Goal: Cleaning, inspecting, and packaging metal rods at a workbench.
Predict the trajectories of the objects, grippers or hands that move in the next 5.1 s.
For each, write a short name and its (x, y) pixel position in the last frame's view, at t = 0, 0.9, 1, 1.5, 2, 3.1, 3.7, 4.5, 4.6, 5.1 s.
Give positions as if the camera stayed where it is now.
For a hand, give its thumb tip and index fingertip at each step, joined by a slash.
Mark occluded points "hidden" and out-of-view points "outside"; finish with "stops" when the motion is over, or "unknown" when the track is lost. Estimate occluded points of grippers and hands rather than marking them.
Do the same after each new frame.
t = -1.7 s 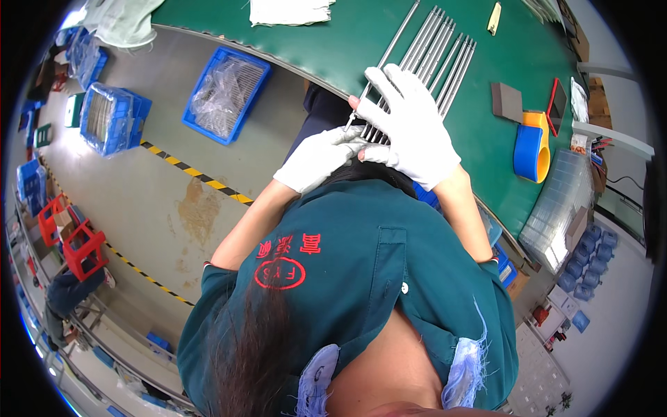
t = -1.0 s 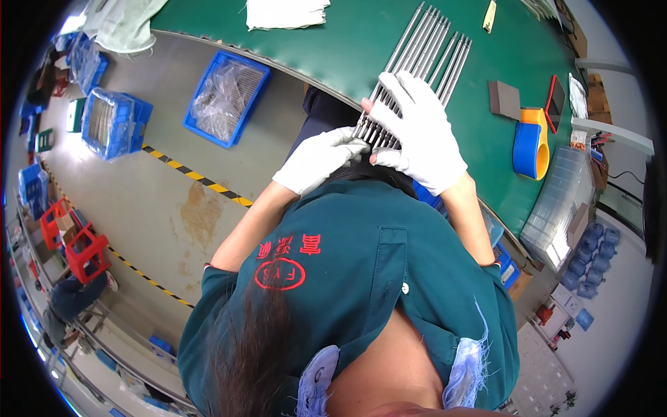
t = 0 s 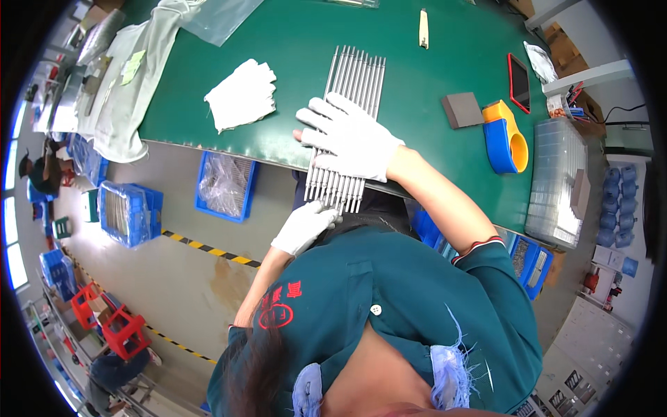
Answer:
bundle of metal rods: (347, 125) (375, 129) (373, 127) (413, 85) (418, 59) (368, 136) (347, 131) (353, 134) (346, 134) (364, 135)
left hand: (332, 211)/(333, 214) (353, 160)/(383, 183) (356, 162)/(380, 182) (367, 128)/(413, 162) (326, 141)/(360, 157) (312, 162)/(326, 176) (287, 182)/(317, 215) (275, 178)/(311, 215) (276, 183)/(313, 217) (307, 167)/(333, 182)
right hand: (317, 160)/(301, 131) (397, 190)/(380, 142) (383, 179)/(363, 144) (385, 81)/(388, 75) (437, 5)/(432, 8) (367, 160)/(352, 128) (316, 149)/(299, 118) (329, 151)/(313, 121) (316, 149)/(301, 119) (356, 166)/(344, 125)

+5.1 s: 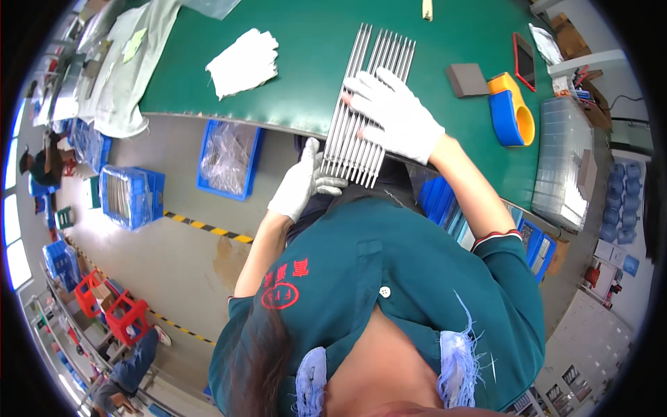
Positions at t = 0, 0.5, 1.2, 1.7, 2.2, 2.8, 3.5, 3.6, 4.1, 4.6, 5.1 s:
bundle of metal rods: (367, 104) (390, 112) (444, 8) (416, 4) (348, 38) (338, 67) (324, 77) (327, 76) (329, 78) (343, 86) (343, 86)
clear plastic bag: (214, 6) (214, 6) (214, 6) (214, 6) (214, 6) (214, 6) outside outside outside (238, 24) (286, 40)
printed paper label: outside outside outside outside outside outside outside outside outside (226, 27) (284, 41)
left hand: (309, 137)/(336, 155) (376, 162)/(376, 182) (357, 115)/(369, 127) (414, 26)/outside (392, 39)/(383, 26) (353, 90)/(340, 58) outside outside outside outside outside
right hand: (360, 136)/(346, 94) (382, 159)/(355, 135) outside (369, 30)/(359, 16) (367, 51)/(369, 40) (354, 46)/(342, 41) (312, 99)/(303, 81) (311, 99)/(303, 82) (311, 93)/(299, 68) (395, 23)/(326, 21) (384, 35)/(358, 38)

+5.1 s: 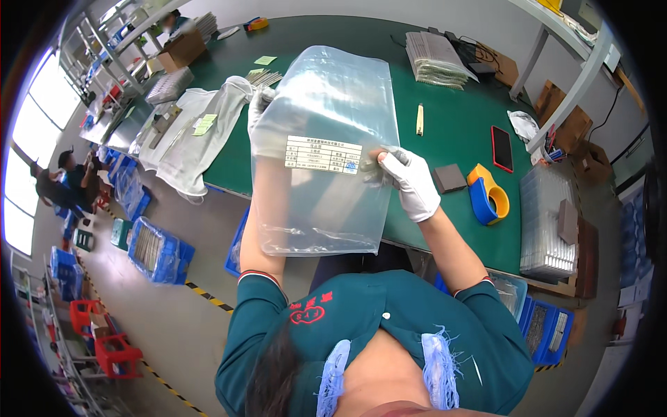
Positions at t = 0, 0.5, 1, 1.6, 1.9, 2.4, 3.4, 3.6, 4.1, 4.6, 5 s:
clear plastic bag: (325, 154) (360, 175) (363, 190) (363, 190) (363, 190) (363, 190) (359, 188) (359, 190) (359, 196) (368, 184) (358, 176)
printed paper label: (323, 155) (349, 174) hidden hidden hidden hidden (363, 182) (363, 184) (359, 195) (374, 184) (362, 177)
white work glove: hidden hidden (365, 173) (452, 112) stops
white work glove: hidden hidden hidden (414, 178) (404, 194) (402, 203) (442, 134) (454, 140) stops
left hand: (261, 92)/(268, 92) (261, 118)/(258, 105) (381, 180)/(387, 162) (388, 148)/(386, 138) (375, 142)/(369, 150) (370, 149)/(372, 152) (359, 195)/(360, 166) (358, 197)/(359, 170) (365, 196)/(361, 185) (373, 185)/(363, 180) (362, 180)/(356, 173)
right hand: (380, 153)/(368, 155) (394, 167)/(409, 152) (391, 132)/(392, 131) (389, 146)/(378, 146) (386, 160)/(369, 151) (391, 167)/(376, 149) (445, 133)/(468, 117) (388, 171)/(392, 146) (379, 163)/(390, 166) (387, 142)/(392, 149) (376, 138)/(381, 144)

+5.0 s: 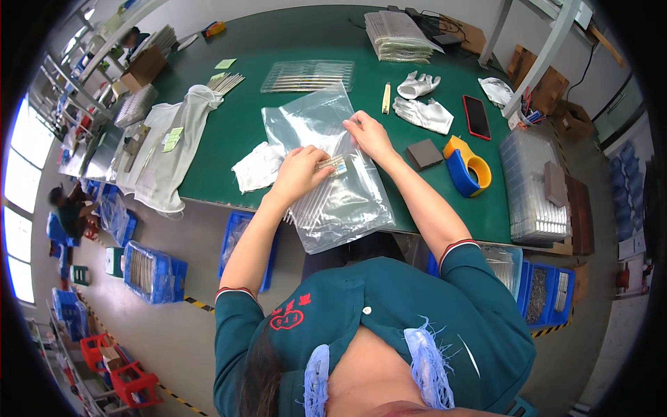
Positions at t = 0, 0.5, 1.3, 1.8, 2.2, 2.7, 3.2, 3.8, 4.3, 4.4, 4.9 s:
clear plastic bag: (328, 167) (331, 171) (300, 154) (308, 160) stops
printed paper label: (331, 167) (333, 162) (206, 189) (261, 178) (324, 179) (345, 155) (349, 150) (344, 144) (348, 150) (348, 159) (327, 151)
left hand: (334, 170)/(327, 164) (339, 160)/(331, 157) (158, 220)/(168, 225) (255, 151)/(258, 150) (321, 157)/(317, 156) (329, 182)/(319, 138) (319, 181)/(317, 141) (335, 159)/(352, 162) (347, 167)/(345, 160) (350, 173)/(348, 165) (355, 172)/(352, 166)
right hand: (343, 125)/(349, 129) (336, 122)/(344, 122) (317, 107)/(322, 114) (337, 111)/(344, 97) (338, 166)/(338, 156) (384, 133)/(379, 136) (399, 130)/(391, 130) (372, 147)/(371, 140) (390, 163)/(392, 138) (373, 167)/(373, 158) (367, 165)/(369, 163)

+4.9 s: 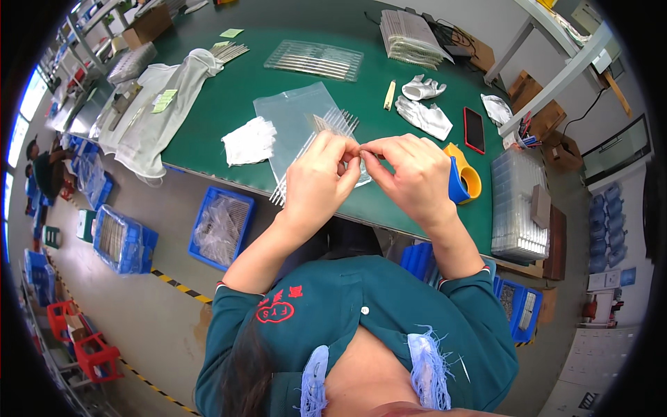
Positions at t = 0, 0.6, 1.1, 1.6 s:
printed paper label: (331, 133) (338, 129) (336, 128) (342, 125)

